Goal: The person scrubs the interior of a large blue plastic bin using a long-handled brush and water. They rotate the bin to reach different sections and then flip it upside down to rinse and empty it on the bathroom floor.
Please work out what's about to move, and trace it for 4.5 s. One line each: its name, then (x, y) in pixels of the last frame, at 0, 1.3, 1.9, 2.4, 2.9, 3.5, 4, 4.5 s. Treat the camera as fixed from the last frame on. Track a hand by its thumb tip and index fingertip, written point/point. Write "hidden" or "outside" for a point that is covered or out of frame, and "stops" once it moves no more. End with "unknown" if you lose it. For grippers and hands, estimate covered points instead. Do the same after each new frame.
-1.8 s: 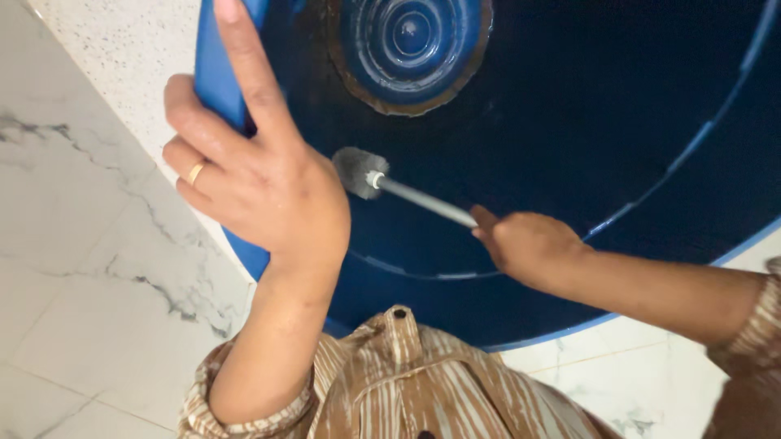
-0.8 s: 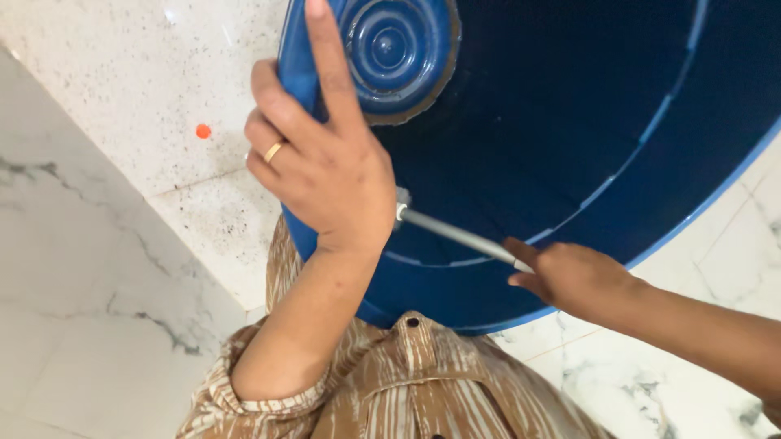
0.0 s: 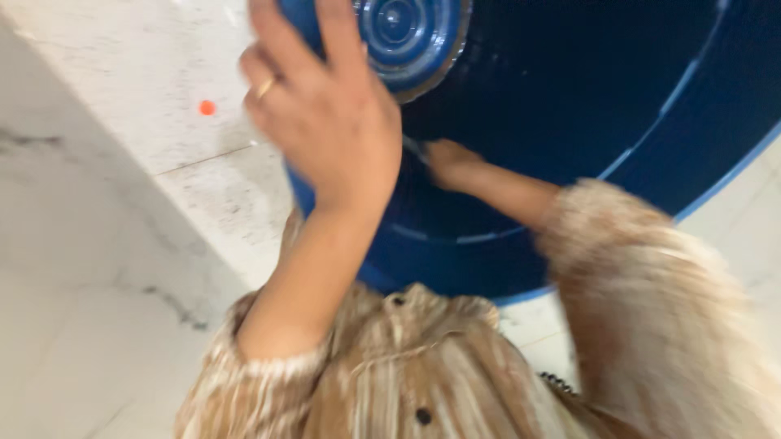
large blue plastic bin: (506, 116) (555, 191) (577, 140) (512, 187) (530, 202) (544, 207) (506, 160) (495, 179)
long-handled scrub brush: (415, 149) (619, 178) (441, 149) (444, 159) (439, 127) (459, 183) (397, 119) (476, 197)
left hand: (336, 65)/outside (405, 256)/(363, 272) (384, 253)/(326, 261) (366, 255)/(303, 261) (365, 258)/(302, 265) (373, 251)/(310, 251) (370, 242)/(309, 238) (364, 248)/(306, 241)
right hand: (434, 167)/(425, 159) (635, 195)/(639, 190) (472, 150)/(472, 148) (484, 159)/(485, 155) (476, 135)/(476, 132) (513, 204)/(502, 174) (420, 129)/(422, 129) (555, 217)/(515, 192)

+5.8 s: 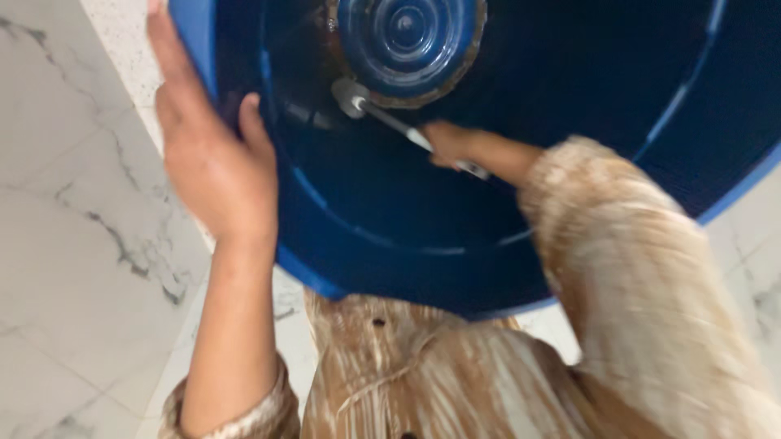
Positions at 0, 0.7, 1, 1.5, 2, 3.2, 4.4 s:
large blue plastic bin: (470, 116) (457, 83) (432, 88) (420, 14) (436, 89) (338, 13) outside
long-handled scrub brush: (400, 127) (383, 113) (425, 176) (377, 106) (442, 201) (439, 158) (395, 110)
left hand: (250, 113)/(158, 35) (241, 87)/(154, 1) (227, 77)/outside (237, 52)/(162, 3) (229, 77)/(126, 16) (192, 32)/outside (212, 33)/outside
right hand: (435, 157)/(413, 132) (399, 143)/(399, 142) (484, 211)/(458, 181) (399, 136)/(401, 136) (504, 236)/(468, 200) (482, 181)/(462, 158) (421, 137)/(420, 135)

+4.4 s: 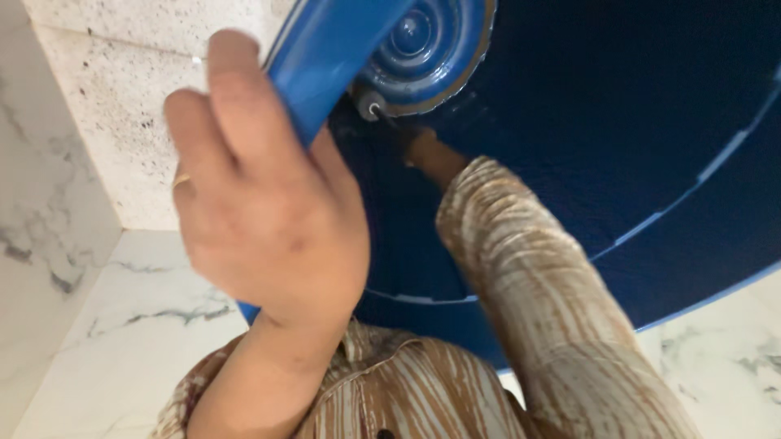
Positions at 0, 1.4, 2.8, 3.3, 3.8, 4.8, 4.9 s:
large blue plastic bin: (525, 140) (533, 275) (512, 177) (563, 302) (245, 300) (339, 325) (347, 332)
long-handled scrub brush: (388, 121) (530, 257) (365, 76) (421, 213) hidden hidden hidden
left hand: (296, 119)/(236, 52) (296, 255)/(200, 293) (260, 207)/(140, 174) (236, 252)/(68, 229) (185, 242)/(96, 219) (204, 239)/(108, 207) (205, 242)/(102, 209)
right hand: (410, 157)/(409, 153) (560, 282)/(537, 248) (392, 109)/(392, 113) (482, 250)/(466, 213) (396, 130)/(399, 126) (411, 171)/(416, 167) (413, 172)/(418, 169)

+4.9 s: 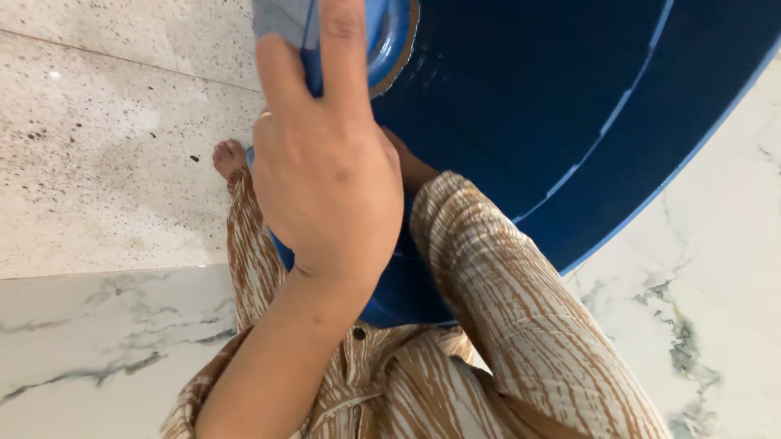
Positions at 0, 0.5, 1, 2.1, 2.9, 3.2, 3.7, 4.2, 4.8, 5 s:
large blue plastic bin: (512, 122) (555, 174) (580, 140) (494, 82) (510, 26) outside (518, 21) (460, 44) (452, 50) (439, 47)
long-handled scrub brush: hidden (363, 118) (405, 120) (318, 60) (331, 70) (298, 59) (385, 115) (343, 96) (329, 88) (329, 72)
left hand: (325, 107)/outside (377, 87)/(363, 39) (399, 84)/(413, 0) (270, 92)/outside (234, 22)/outside (218, 16)/outside (214, 18)/outside (216, 71)/outside (217, 66)/outside (209, 64)/outside
right hand: (382, 156)/(385, 155) (414, 150)/(407, 145) (451, 134)/(443, 129) (353, 100)/(351, 95) (393, 109)/(368, 87) (343, 99)/(333, 90) (475, 135)/(430, 105) (392, 122)/(378, 109) (378, 122)/(370, 112) (379, 122)/(371, 112)

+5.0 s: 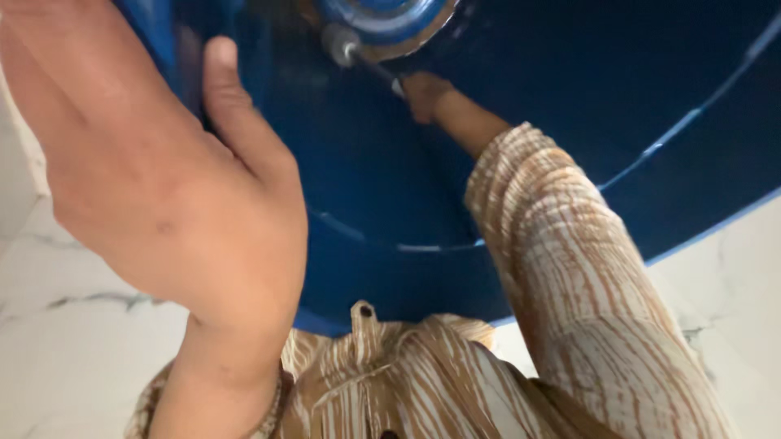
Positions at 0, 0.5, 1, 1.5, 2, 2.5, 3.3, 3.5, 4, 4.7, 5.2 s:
large blue plastic bin: (464, 128) (438, 171) (308, 179) (333, 227) (420, 234) (424, 210) (329, 180) (332, 161) (365, 235) (355, 270) (263, 169)
long-handled scrub brush: (376, 68) (413, 164) (399, 104) (342, 82) (356, 62) (379, 91) (354, 101) (344, 84) (414, 168) (460, 197) (373, 100)
left hand: (220, 117)/(84, 36) (193, 96)/(96, 12) (169, 137)/(27, 61) (197, 154)/outside unknown
right hand: (417, 126)/(412, 114) (500, 209)/(460, 163) (427, 121)/(425, 116) (375, 97)/(380, 100) (383, 91)/(391, 83) (392, 110)/(396, 103) (371, 118)/(374, 118) (364, 105)/(367, 106) (441, 178)/(439, 166) (494, 210)/(480, 178) (383, 114)/(389, 112)

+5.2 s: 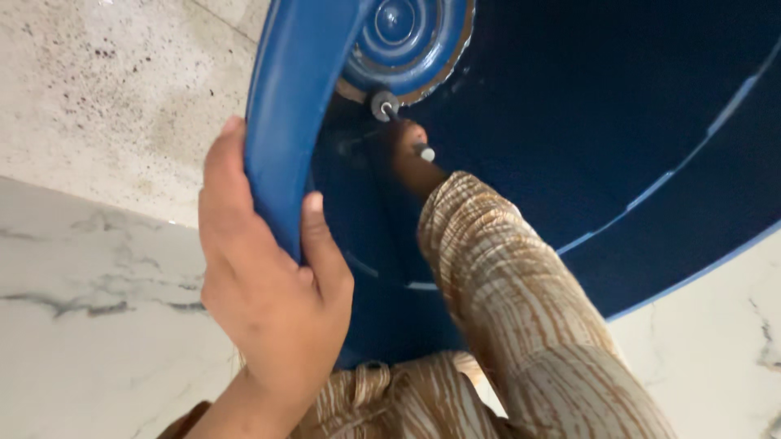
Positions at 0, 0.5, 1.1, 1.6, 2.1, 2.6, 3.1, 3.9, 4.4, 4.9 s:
large blue plastic bin: (512, 140) (611, 287) (677, 337) (660, 384) (631, 380) (560, 261) (543, 229) (543, 193) (526, 167) (626, 248)
long-handled scrub brush: (397, 122) (480, 285) (615, 369) (540, 355) hidden hidden hidden hidden hidden hidden
left hand: (308, 185)/(226, 137) (344, 268)/(307, 246) (445, 329)/(441, 282) outside (614, 432)/(609, 406) (594, 263)/(599, 246) (687, 118)/(671, 91) unknown
right hand: (404, 136)/(408, 136) (502, 310)/(499, 305) (563, 434)/(567, 411) (517, 389)/(502, 378) (510, 431)/(504, 413) (451, 351)/(448, 357) (422, 350)/(415, 349) (431, 345)/(430, 342) (401, 298)/(395, 298) (377, 285)/(368, 282)

